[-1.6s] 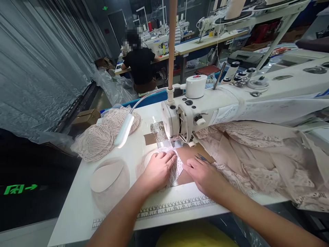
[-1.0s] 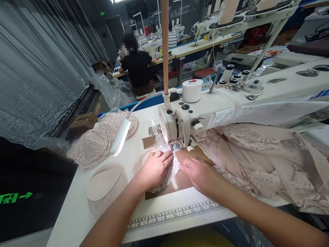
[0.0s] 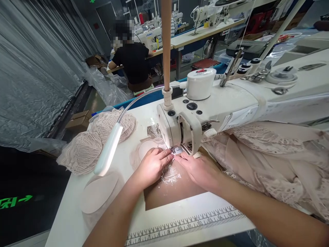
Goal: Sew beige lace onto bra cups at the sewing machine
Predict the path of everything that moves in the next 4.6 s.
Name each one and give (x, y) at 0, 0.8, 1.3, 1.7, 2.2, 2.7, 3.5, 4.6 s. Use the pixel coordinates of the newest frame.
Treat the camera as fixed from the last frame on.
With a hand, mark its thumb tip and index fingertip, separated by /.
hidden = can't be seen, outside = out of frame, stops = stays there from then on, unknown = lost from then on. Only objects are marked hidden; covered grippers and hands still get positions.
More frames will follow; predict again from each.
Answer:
beige lace bra cup: (152, 155) (154, 157) (163, 180) (164, 178) (161, 172) (159, 174) (161, 174) (160, 170)
left hand: (166, 163)/(175, 156) (162, 159)/(165, 152) (171, 170)/(175, 163) (173, 169)/(176, 159) (162, 161)/(163, 154) (145, 157)/(147, 161) (161, 169)/(161, 163) (160, 163)/(162, 160)
right hand: (187, 162)/(178, 160) (186, 160)/(177, 159) (187, 158)/(180, 159) (185, 162)/(177, 161) (182, 177)/(181, 180) (182, 180)/(183, 181) (189, 166)/(185, 170) (187, 163)/(179, 160)

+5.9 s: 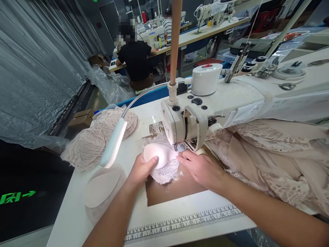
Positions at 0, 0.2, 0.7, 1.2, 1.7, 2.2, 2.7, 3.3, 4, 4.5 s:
beige lace bra cup: (160, 161) (160, 160) (160, 156) (159, 154) (160, 153) (160, 153) (161, 154) (160, 155) (159, 154) (157, 154)
left hand: (160, 156)/(159, 151) (160, 159)/(158, 152) (150, 177)/(138, 186) (173, 163)/(175, 160) (173, 165)/(178, 157) (176, 163)/(176, 155) (173, 173)/(172, 171) (174, 171)/(176, 168) (175, 167)/(178, 159) (177, 164)/(178, 157)
right hand: (189, 163)/(179, 160) (190, 160)/(179, 157) (192, 159)/(180, 154) (187, 164)/(181, 166) (188, 162)/(181, 162) (190, 160)/(180, 155) (186, 162)/(182, 162) (188, 168)/(179, 169) (190, 168)/(180, 168) (189, 163)/(182, 165)

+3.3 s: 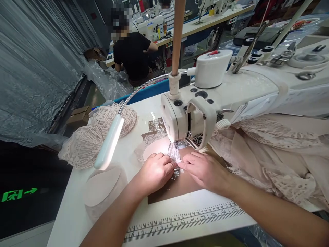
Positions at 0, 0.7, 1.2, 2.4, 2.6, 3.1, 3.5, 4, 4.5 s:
beige lace bra cup: (160, 152) (159, 151) (157, 151) (158, 149) (158, 149) (157, 147) (156, 147) (150, 140) (149, 138)
left hand: (175, 168)/(177, 165) (176, 164)/(179, 156) (177, 162)/(179, 154) (174, 169)/(177, 165) (175, 171)/(178, 169) (172, 164)/(178, 158) (174, 162)/(178, 153) (169, 154)/(172, 145) (162, 149)/(161, 138)
right hand: (189, 165)/(180, 167) (191, 165)/(181, 166) (190, 160)/(183, 162) (192, 160)/(181, 158) (191, 159)/(180, 157) (191, 160)/(181, 159) (191, 155)/(181, 153) (191, 157)/(179, 154) (188, 157)/(179, 155)

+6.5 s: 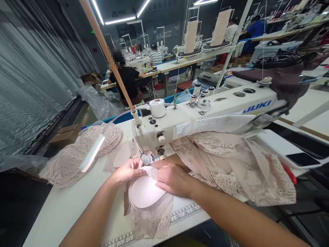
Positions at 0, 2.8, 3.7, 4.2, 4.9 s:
beige lace bra cup: (148, 194) (235, 202) (137, 197) (132, 206) (145, 189)
left hand: (148, 171)/(139, 169) (228, 171)/(240, 158) (142, 170)/(140, 174) (142, 175)/(141, 181) (152, 175)/(155, 170)
right hand: (157, 182)/(163, 184) (193, 193)/(194, 196) (159, 179)/(154, 181) (162, 189)/(158, 196) (159, 173)/(156, 171)

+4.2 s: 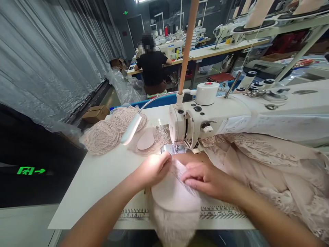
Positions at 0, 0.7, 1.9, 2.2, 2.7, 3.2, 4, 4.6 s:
beige lace bra cup: (175, 191) (177, 177) (169, 163) (168, 163) (166, 160) (164, 160) (163, 156) (168, 152)
left hand: (169, 163)/(167, 168) (177, 166)/(179, 161) (177, 170)/(178, 161) (175, 169)/(178, 161) (171, 161)/(175, 155) (171, 163)/(179, 157) (170, 161)/(179, 154) (170, 157)/(174, 153)
right hand: (190, 182)/(185, 188) (183, 165)/(180, 163) (188, 159)/(179, 160) (187, 161)/(181, 164) (188, 160)/(178, 158) stops

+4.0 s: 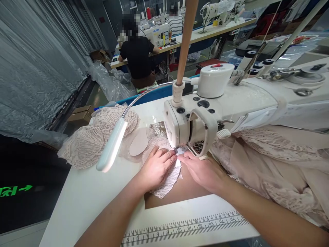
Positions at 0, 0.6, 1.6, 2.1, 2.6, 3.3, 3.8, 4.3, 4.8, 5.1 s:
beige lace bra cup: (162, 170) (162, 165) (161, 164) (160, 162) (160, 162) (160, 160) stops
left hand: (170, 166)/(179, 156) (169, 162)/(173, 156) (167, 170)/(165, 176) (171, 173)/(173, 166) (173, 181)/(179, 163) (170, 180)/(175, 170) (171, 183)/(178, 172) (172, 184)/(181, 175) (172, 168)/(178, 158) (172, 168)/(177, 158)
right hand: (188, 162)/(177, 158) (188, 162)/(178, 159) (188, 163)/(179, 164) (188, 167)/(178, 165) (190, 166)/(180, 164) (191, 170)/(177, 172) (191, 175)/(180, 178) (191, 174)/(180, 175) (190, 176)/(183, 178) (192, 173)/(183, 175)

